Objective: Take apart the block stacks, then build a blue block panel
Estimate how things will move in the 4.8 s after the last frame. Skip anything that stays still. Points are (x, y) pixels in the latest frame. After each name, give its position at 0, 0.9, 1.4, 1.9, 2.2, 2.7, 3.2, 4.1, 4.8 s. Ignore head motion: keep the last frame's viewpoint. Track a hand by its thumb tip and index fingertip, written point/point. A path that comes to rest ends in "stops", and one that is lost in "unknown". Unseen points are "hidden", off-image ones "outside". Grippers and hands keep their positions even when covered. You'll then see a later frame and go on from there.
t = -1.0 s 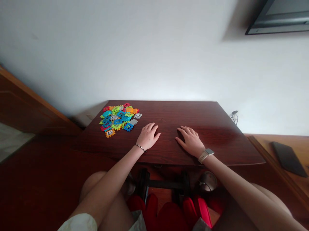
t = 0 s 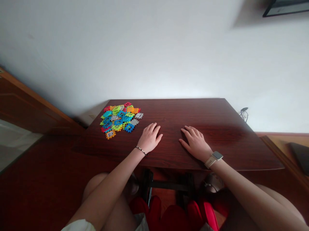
blue window-pattern block: (129, 128) (129, 128) (129, 128) (147, 127) (159, 133) (167, 137) (169, 138) (169, 136) (164, 133)
left hand: (161, 135)/(161, 127) (140, 127)/(136, 119) (131, 130)/(128, 124) (147, 130)/(148, 121) (160, 137)/(161, 127) (166, 142)/(167, 130) (164, 140)/(168, 132) (165, 140)/(169, 131) (160, 136)/(164, 132)

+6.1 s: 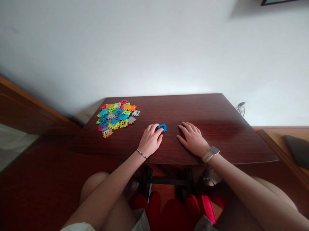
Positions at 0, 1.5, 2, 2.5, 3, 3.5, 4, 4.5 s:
left hand: (161, 135)/(164, 131) (161, 135)/(164, 129) (161, 134)/(159, 124) (161, 134)/(159, 126) (154, 129)/(153, 122) (121, 119)/(115, 113) (119, 122)/(111, 119) (119, 121)/(113, 119)

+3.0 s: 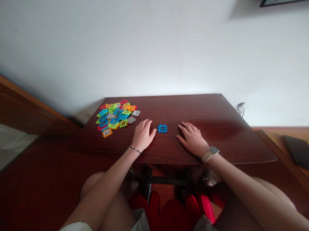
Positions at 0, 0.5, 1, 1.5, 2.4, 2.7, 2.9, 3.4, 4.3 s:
blue window-pattern block: (114, 121) (114, 121) (114, 121) (114, 120) (149, 119) (162, 123) (165, 126) (165, 131) (177, 118)
left hand: (154, 129)/(152, 122) (120, 119)/(115, 113) (118, 121)/(111, 119) (119, 121)/(113, 119) (147, 123)/(147, 114) (157, 124)/(156, 118) (161, 125)/(161, 123) (163, 126)/(163, 122) (163, 132)/(165, 123)
right hand: (178, 136)/(179, 126) (178, 136)/(178, 126) (178, 135)/(178, 126) (178, 136)/(178, 126) (178, 136)/(178, 126) (177, 133)/(175, 122) (174, 132)/(173, 120) (169, 130)/(167, 126) (178, 121)/(179, 115)

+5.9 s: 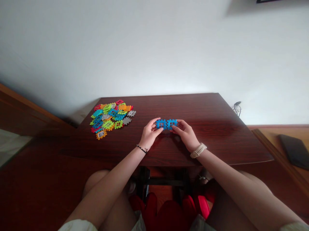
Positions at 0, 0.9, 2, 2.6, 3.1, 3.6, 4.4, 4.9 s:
right hand: (172, 126)/(173, 123) (172, 126)/(173, 123) (171, 126)/(172, 124) (171, 127)/(172, 124) (171, 127)/(172, 124) (171, 128)/(171, 125) (169, 130)/(169, 128) (168, 130)/(168, 128)

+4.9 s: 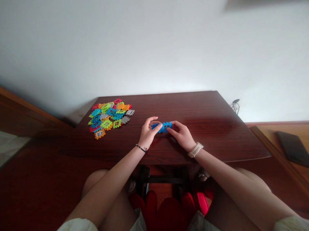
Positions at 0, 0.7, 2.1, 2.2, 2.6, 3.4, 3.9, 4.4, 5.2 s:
blue window-pattern block: (157, 127) (159, 123) (159, 121) (159, 121) (159, 125) (160, 130) stops
blue window-pattern block: (167, 126) (170, 123) (170, 119) (170, 119) (169, 125) (168, 129) stops
left hand: (162, 125)/(158, 118) (162, 125)/(158, 117) (155, 125)/(153, 117) (154, 125)/(153, 117) (155, 128)/(155, 121) (156, 131)/(158, 127) (160, 134)/(165, 132) stops
right hand: (167, 129)/(167, 127) (169, 125)/(171, 122) (175, 125)/(175, 117) (175, 125)/(175, 117) (175, 126)/(173, 123) (173, 131)/(172, 128) stops

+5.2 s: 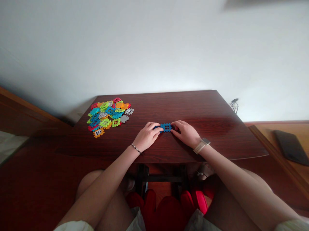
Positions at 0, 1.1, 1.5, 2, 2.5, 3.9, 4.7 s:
left hand: (159, 132)/(163, 131) (158, 131)/(165, 126) (158, 132)/(165, 128) (158, 133)/(165, 129) (158, 133)/(164, 131) (157, 133)/(165, 130) (147, 127)/(151, 121)

